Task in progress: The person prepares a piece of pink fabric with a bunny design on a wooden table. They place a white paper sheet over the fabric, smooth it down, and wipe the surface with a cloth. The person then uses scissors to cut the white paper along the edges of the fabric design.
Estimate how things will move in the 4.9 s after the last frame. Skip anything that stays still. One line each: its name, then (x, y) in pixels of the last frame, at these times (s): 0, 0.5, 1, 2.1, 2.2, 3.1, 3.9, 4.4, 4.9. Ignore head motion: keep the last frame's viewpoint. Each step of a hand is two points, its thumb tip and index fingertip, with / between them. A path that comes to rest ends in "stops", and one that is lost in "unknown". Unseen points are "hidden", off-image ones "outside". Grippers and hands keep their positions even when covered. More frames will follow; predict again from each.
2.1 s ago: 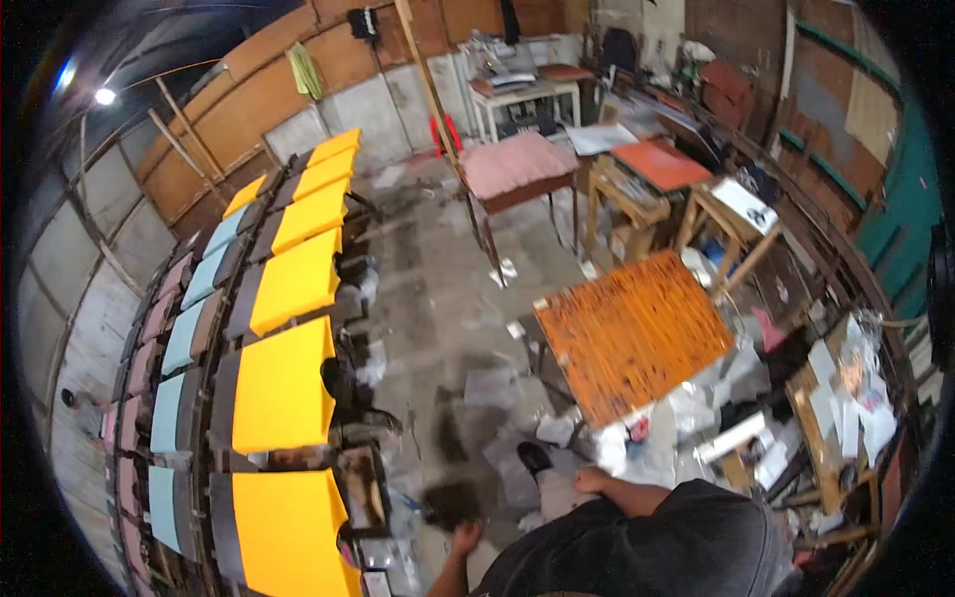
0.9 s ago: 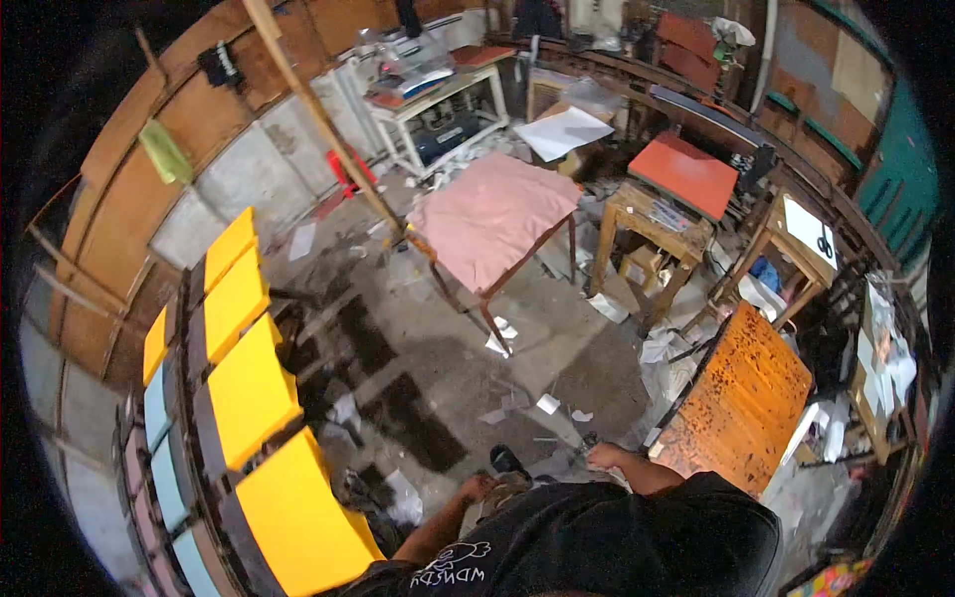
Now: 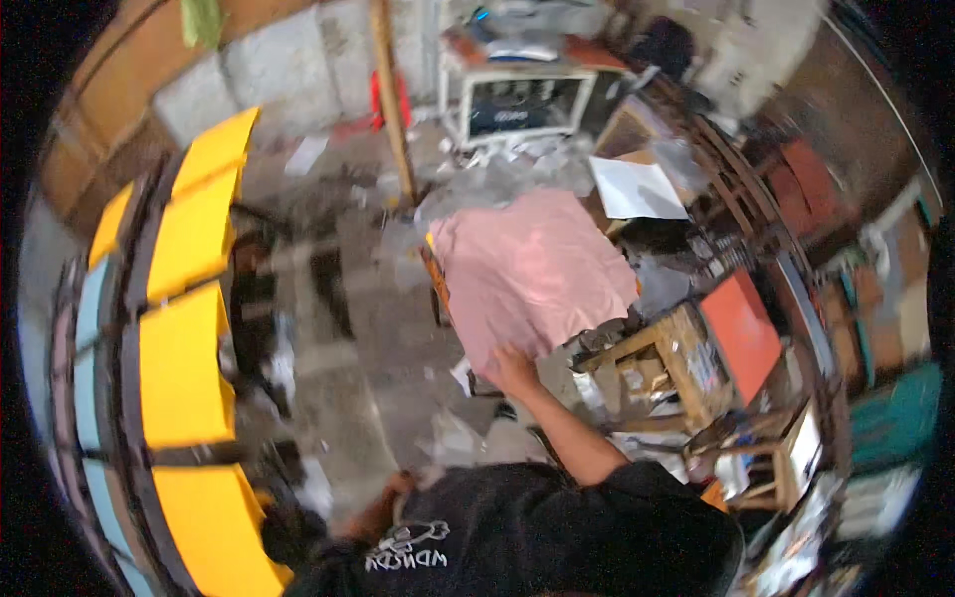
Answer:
pink fabric with bunny print: (530, 272) (528, 270) (524, 261) (526, 238) (525, 246) (660, 323) (559, 427) (638, 446) (776, 341)
left hand: (421, 478)/(418, 474) (476, 374)/(472, 380) (478, 340)/(477, 353) (533, 313)/(530, 285) (551, 318)/(538, 284) (555, 295)/(570, 277) (473, 325)/(480, 316) (505, 268)/(511, 259) (740, 195)/(744, 203)
right hand: (486, 374)/(493, 358) (490, 346)/(494, 342) (481, 348)/(489, 341) (539, 293)/(538, 292) (547, 284)/(543, 283) (732, 339)/(732, 338) (644, 491)/(635, 486) (695, 540)/(685, 537) (843, 405)/(834, 406)

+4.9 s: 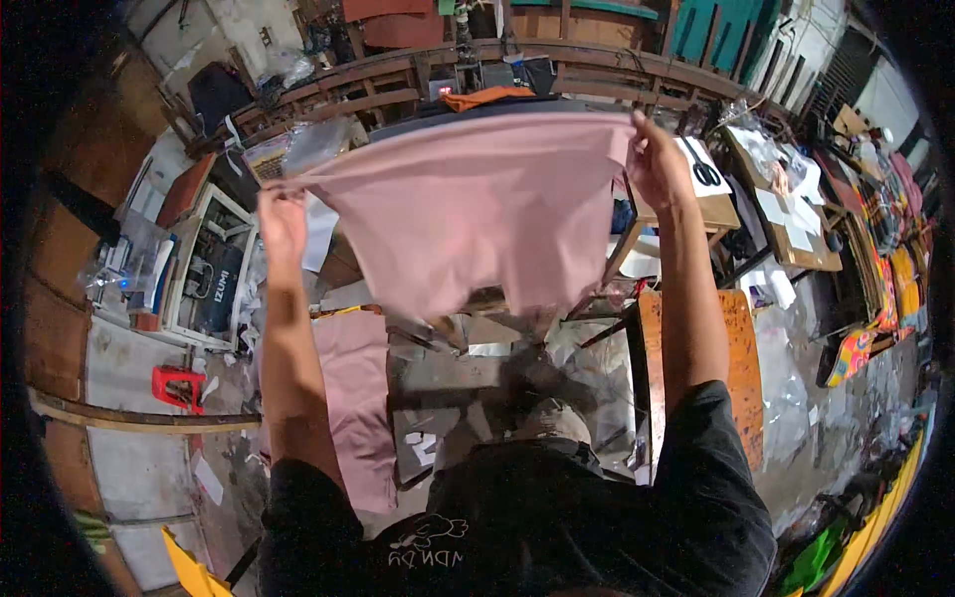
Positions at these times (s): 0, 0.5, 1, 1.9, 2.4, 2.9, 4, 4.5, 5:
pink fabric with bunny print: (475, 209) (483, 190) (486, 199) (497, 232) stops
small white paper sheet: (698, 167) (698, 167) (698, 167) (698, 167) (698, 167) (681, 180) (618, 172) (486, 189) (482, 198)
left hand: (276, 189)/(285, 188) (365, 226)/(371, 230) (371, 256)/(366, 252) (442, 407)/(438, 409) (598, 251)/(589, 248) (663, 161)/(631, 134) (578, 189)/(577, 193) (454, 227)/(452, 229) (453, 229)/(448, 238)
right hand: (646, 120)/(637, 134) (595, 209)/(586, 211) (599, 228)/(593, 238) (711, 183)/(717, 177) (695, 178)/(712, 185) (701, 182)/(718, 187) (699, 180)/(717, 188) stops

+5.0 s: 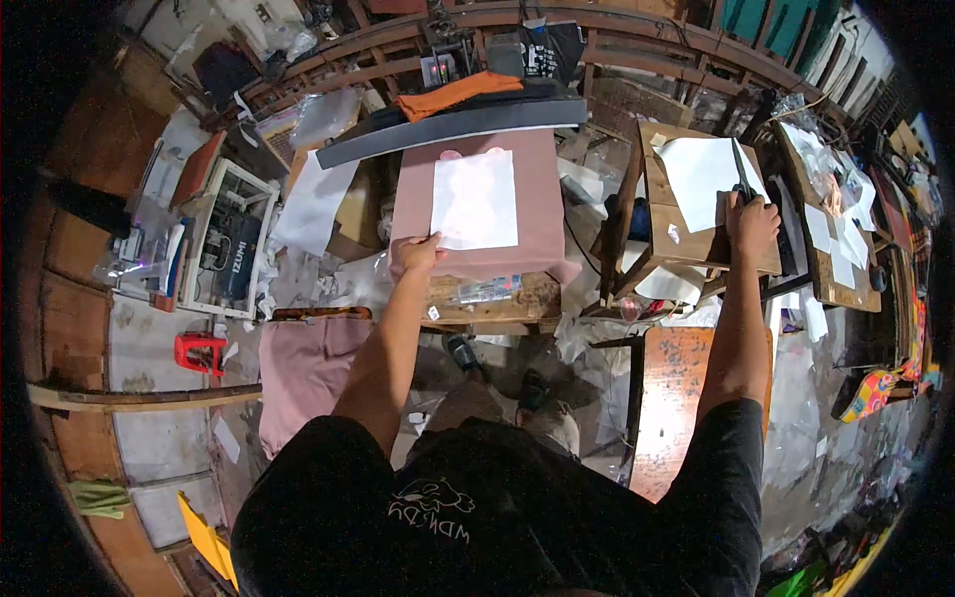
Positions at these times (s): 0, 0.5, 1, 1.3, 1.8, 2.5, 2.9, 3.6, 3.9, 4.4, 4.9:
small white paper sheet: (475, 199) (473, 203) (477, 196) (473, 198) (475, 195) (470, 194) (472, 194) (474, 192) (474, 195) (496, 235) (685, 180)
black scissors: (742, 179) (742, 179) (744, 180) (741, 179) (743, 179) (739, 177) (742, 181) (744, 183) (744, 184) (741, 181) (781, 204)
left hand: (442, 232)/(438, 241) (436, 235)/(427, 250) (438, 229)/(429, 242) (436, 230)/(427, 242) (435, 228)/(424, 237) (435, 226)/(423, 236) (434, 225)/(422, 232) (432, 220)/(422, 230) (433, 223)/(422, 237) (464, 286)/(463, 291) (660, 248)/(645, 242)
right hand: (734, 192)/(758, 204) (736, 193)/(759, 204) (736, 193)/(759, 204) (736, 193)/(758, 204) (734, 191)/(758, 201) (735, 192)/(759, 202) (735, 194)/(759, 202) (739, 193)/(767, 201) (741, 195)/(770, 203) (733, 197)/(756, 209) (766, 203)/(778, 219)

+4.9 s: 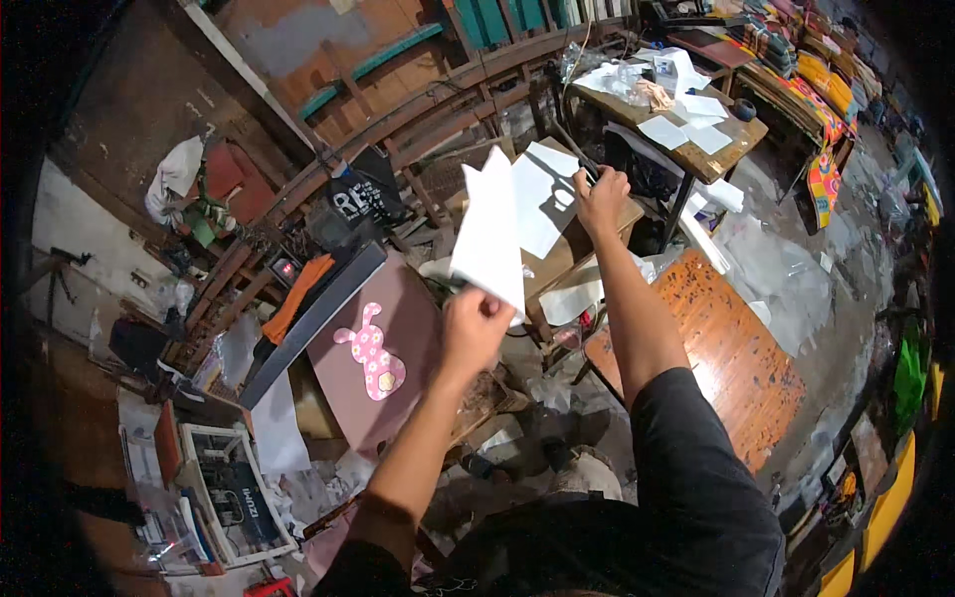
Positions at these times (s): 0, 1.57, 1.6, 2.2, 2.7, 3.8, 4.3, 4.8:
small white paper sheet: (489, 231) (521, 210) stops
large white paper sheet: (278, 428) (278, 428) (278, 428) (278, 428) (278, 428) (265, 439) (250, 482) (311, 567)
black scissors: (586, 164) (541, 197) stops
left hand: (510, 301)/(496, 307) outside outside unknown
right hand: (582, 171)/(604, 171) (593, 157)/(597, 155) (598, 155)/(603, 154) (491, 554)/(495, 546) (450, 515)/(455, 516) (310, 455)/(317, 459) (285, 467)/(283, 468) (414, 549)/(421, 557)

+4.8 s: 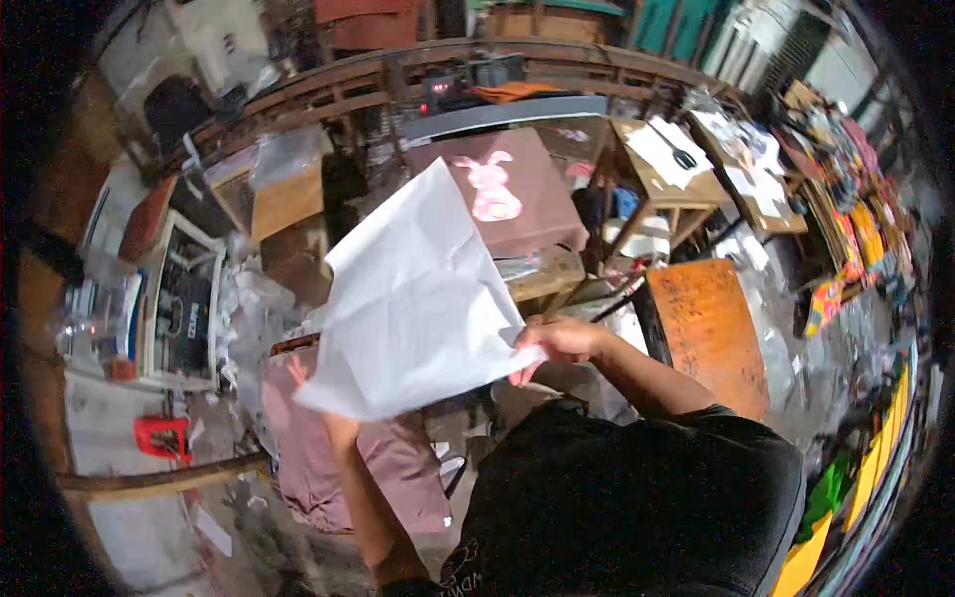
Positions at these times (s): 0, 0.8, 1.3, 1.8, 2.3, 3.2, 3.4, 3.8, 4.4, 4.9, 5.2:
large white paper sheet: (415, 303) (527, 281) (488, 274) (485, 257) (476, 262) (467, 256) (465, 255) (463, 253) (476, 259) (471, 251) (473, 251)
left hand: (365, 387)/(306, 368) (468, 273)/(452, 263) (416, 248)/(406, 243) (411, 198)/(400, 190) (395, 199)/(393, 195) (394, 238)/(397, 240) (388, 238)/(387, 237) (386, 228)/(384, 227) (496, 223)/(486, 195) (501, 224)/(495, 196) (499, 221)/(494, 196)
right hand: (517, 339)/(506, 358) (709, 249)/(645, 238) (591, 285)/(592, 290) (567, 276)/(563, 284) (555, 271)/(551, 275) (553, 262)/(553, 274) (548, 261)/(547, 271) (549, 263)/(546, 272) (554, 262)/(553, 272) (555, 273)/(558, 283) (555, 275)/(559, 284)

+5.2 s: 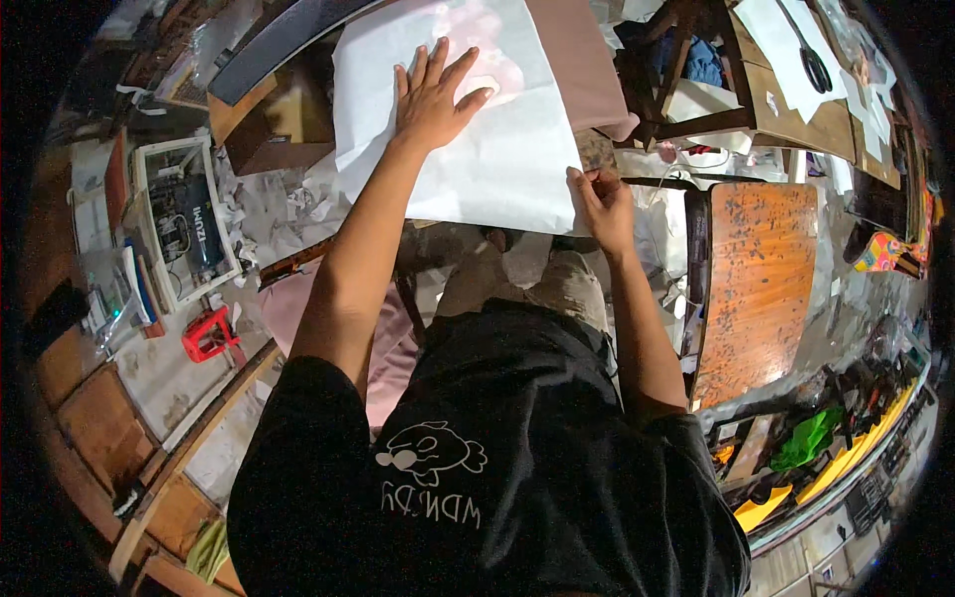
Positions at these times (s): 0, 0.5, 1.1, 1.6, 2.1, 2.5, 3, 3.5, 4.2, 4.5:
left hand: (487, 93)/(476, 51) (466, 97)/(451, 58) (477, 136)/(445, 60) (468, 105)/(441, 56) (477, 126)/(439, 55) unknown
right hand: (576, 178)/(583, 188) (576, 177)/(578, 191) (547, 128)/(551, 94) (492, 103)/(500, 55) (532, 144)/(547, 95) (550, 120)/(587, 71) (568, 111)/(610, 73) (603, 107)/(622, 96) (502, 80)/(513, 32) (421, 58)/(421, 20)

